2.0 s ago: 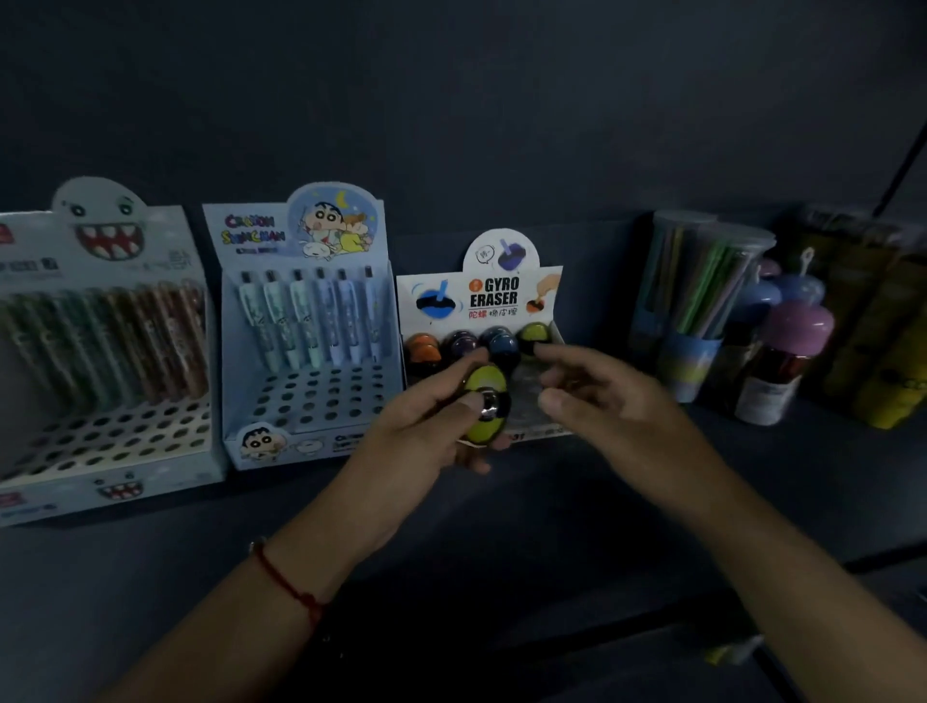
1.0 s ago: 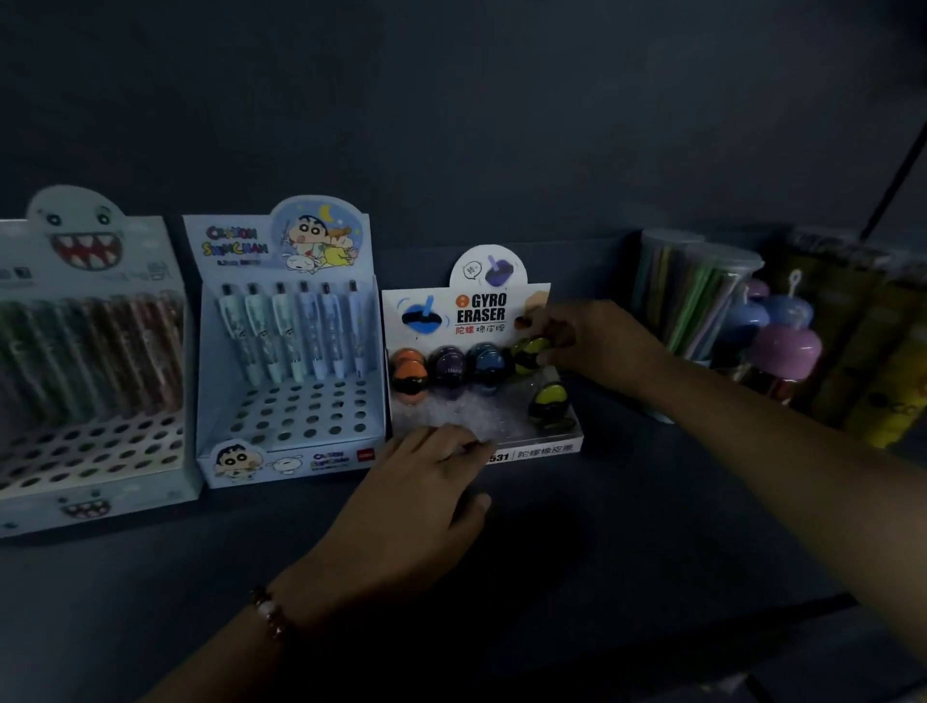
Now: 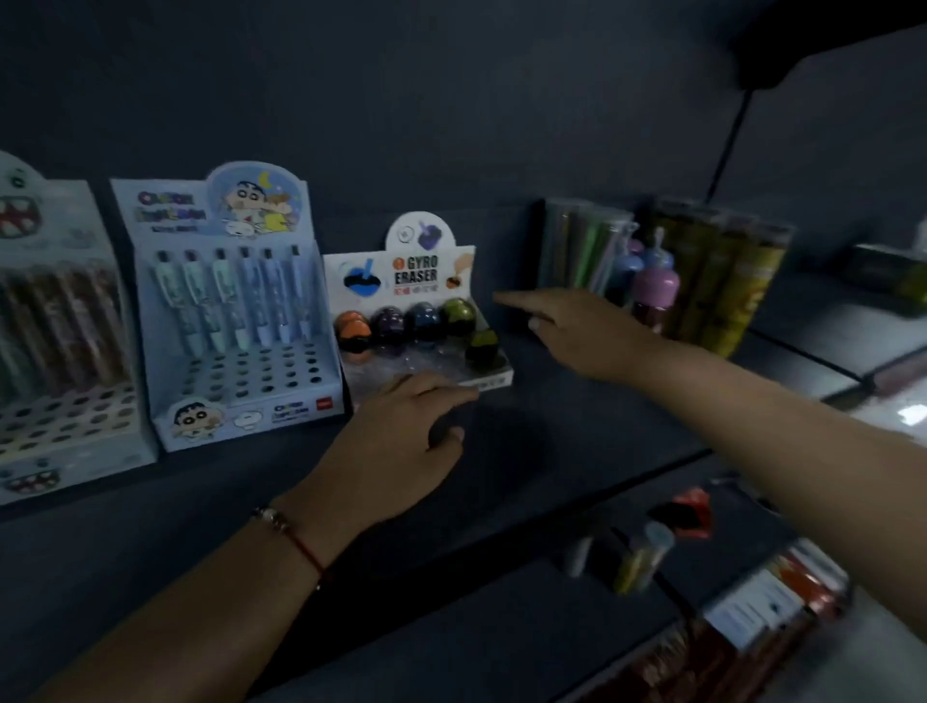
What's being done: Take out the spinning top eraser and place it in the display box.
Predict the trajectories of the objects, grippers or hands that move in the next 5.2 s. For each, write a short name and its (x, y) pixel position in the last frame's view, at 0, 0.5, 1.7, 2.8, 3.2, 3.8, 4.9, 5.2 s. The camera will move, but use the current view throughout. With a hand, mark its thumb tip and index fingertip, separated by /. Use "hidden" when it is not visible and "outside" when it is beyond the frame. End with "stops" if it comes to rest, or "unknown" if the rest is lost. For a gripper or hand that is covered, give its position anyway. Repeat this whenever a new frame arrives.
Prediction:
left hand: (461, 424)/(481, 385) outside unknown
right hand: (534, 316)/(498, 288) outside unknown

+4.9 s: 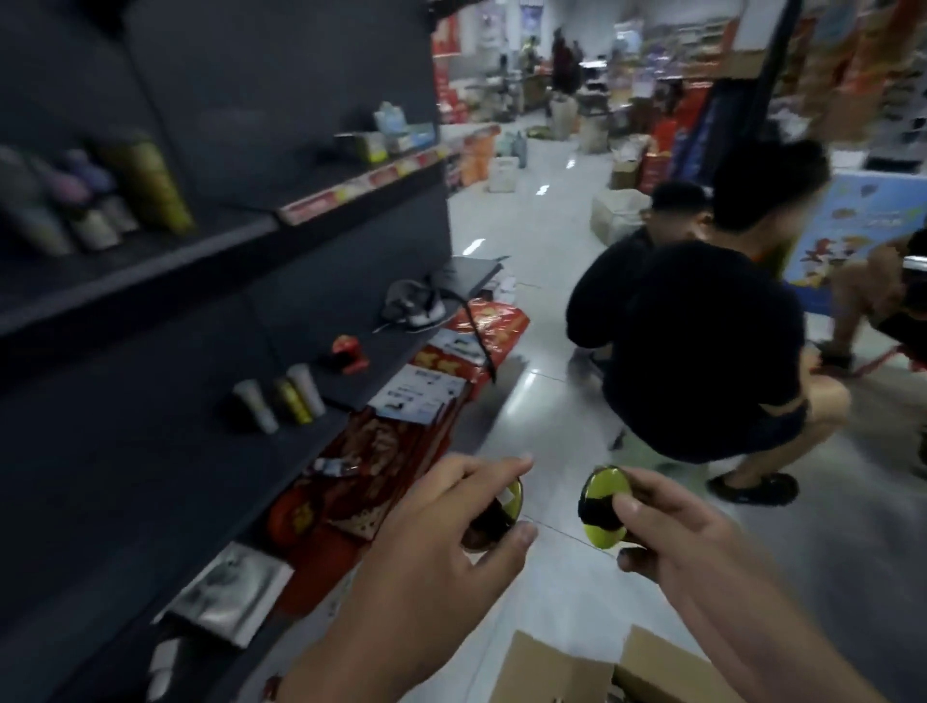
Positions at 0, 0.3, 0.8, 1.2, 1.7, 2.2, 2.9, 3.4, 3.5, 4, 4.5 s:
yellow-green and black spinning top eraser: (604, 507) (319, 477) (31, 403) outside outside outside stops
yellow-green and black spinning top eraser: (495, 515) (180, 494) outside outside outside outside outside outside outside outside outside
left hand: (534, 522)/(543, 456) (182, 486)/(213, 474) outside outside outside outside outside outside outside outside outside
right hand: (605, 508)/(595, 474) (283, 491)/(323, 451) (0, 409)/(31, 396) outside outside outside outside outside outside outside outside

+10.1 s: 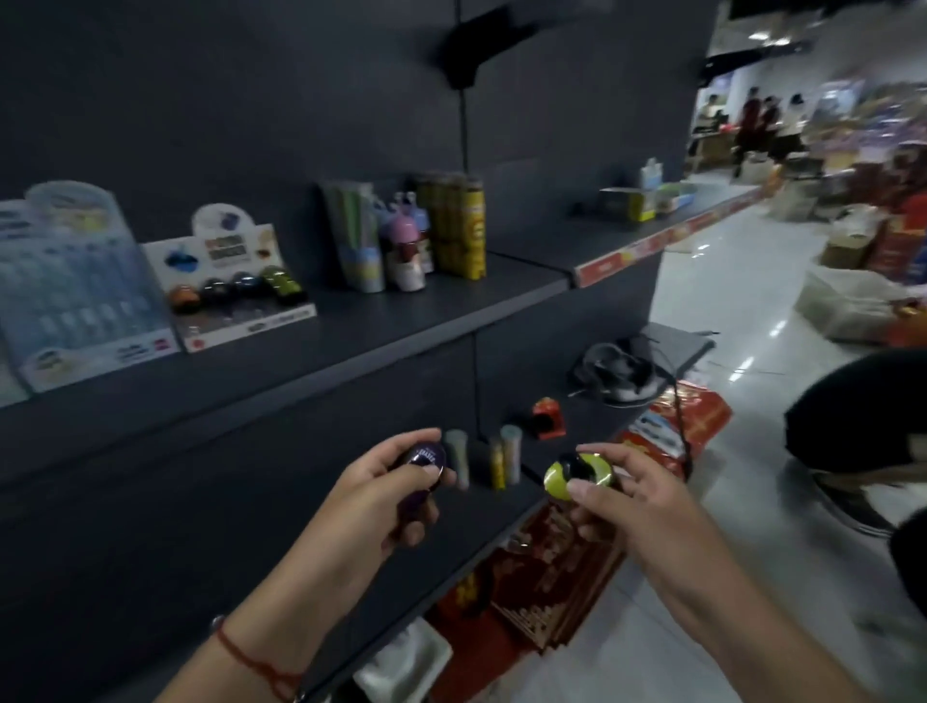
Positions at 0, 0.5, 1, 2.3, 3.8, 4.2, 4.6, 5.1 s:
yellow-green and black spinning top eraser: (578, 475) (350, 322) (297, 243) (283, 284) hidden hidden hidden hidden
purple and black spinning top eraser: (422, 468) (207, 355) (196, 300) (174, 286) (203, 265) (197, 284) (199, 292) (182, 284)
left hand: (436, 472)/(445, 435) (227, 358)/(230, 333) (216, 306)/(220, 286) (199, 289)/(189, 268) (231, 349)/(245, 329) (230, 354)/(245, 338) (232, 355)/(248, 338) (220, 345)/(238, 330)
right hand: (568, 485)/(574, 451) (346, 322)/(339, 291) (295, 241)/(286, 220) (270, 277)/(283, 276) (225, 267)/(215, 255) (213, 286)/(203, 279) (215, 297)/(211, 287) (232, 304)/(208, 271)

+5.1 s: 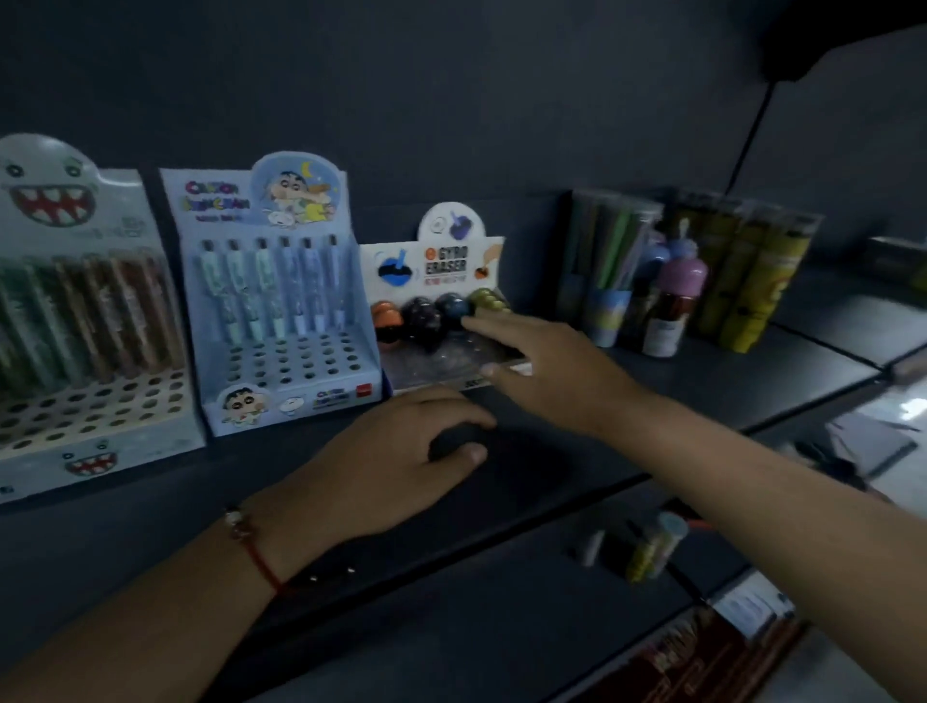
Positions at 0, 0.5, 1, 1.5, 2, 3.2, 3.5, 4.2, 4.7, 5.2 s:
purple and black spinning top eraser: hidden hidden hidden hidden outside hidden hidden hidden hidden (778, 640)
purple and black spinning top eraser: hidden hidden hidden hidden outside hidden hidden hidden hidden (465, 630)
left hand: (486, 445)/(505, 419) outside unknown
right hand: (487, 367)/(461, 311) outside unknown

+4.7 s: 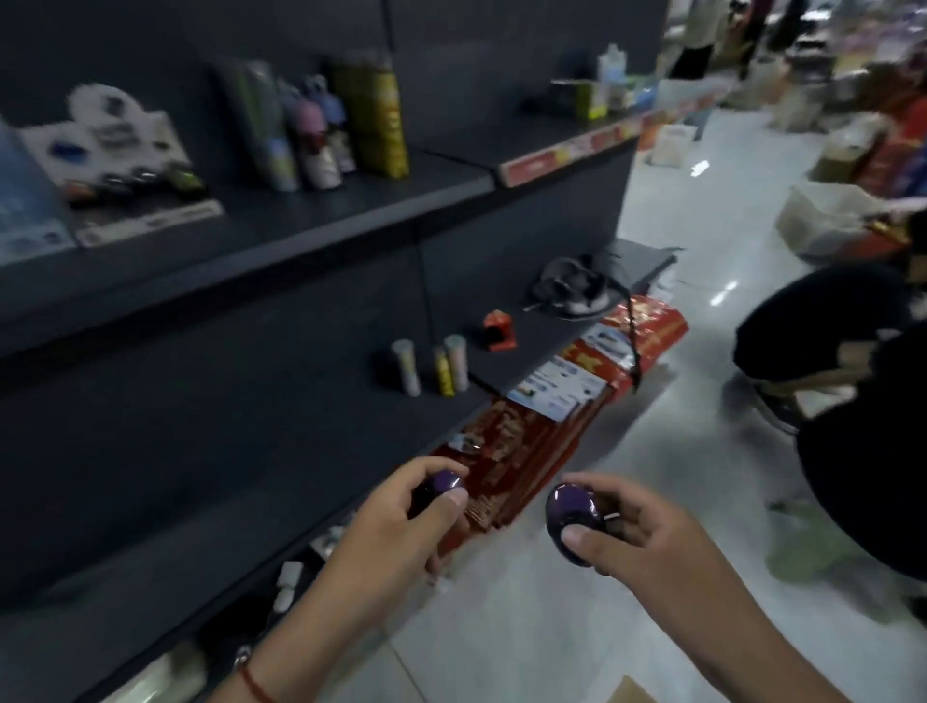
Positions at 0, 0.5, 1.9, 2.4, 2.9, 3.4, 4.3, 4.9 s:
purple and black spinning top eraser: (575, 522) (185, 251) (106, 194) (91, 185) (91, 185) (91, 185) (91, 185) hidden
purple and black spinning top eraser: (436, 491) outside (4, 191) (42, 186) (102, 166) (97, 186) (65, 185) hidden
left hand: (461, 490)/(472, 476) (30, 260)/(37, 257) (39, 208)/(36, 175) (69, 210)/(57, 171) (94, 239)/(108, 225) (96, 242)/(113, 225) (104, 241)/(120, 215) (448, 620)/(485, 585)
right hand: (560, 536)/(560, 486) (181, 255)/(169, 235) (115, 196)/(99, 175) (63, 189)/(51, 173) (128, 178)/(120, 159) (120, 197)/(104, 175) (139, 197)/(112, 152) (508, 662)/(519, 584)

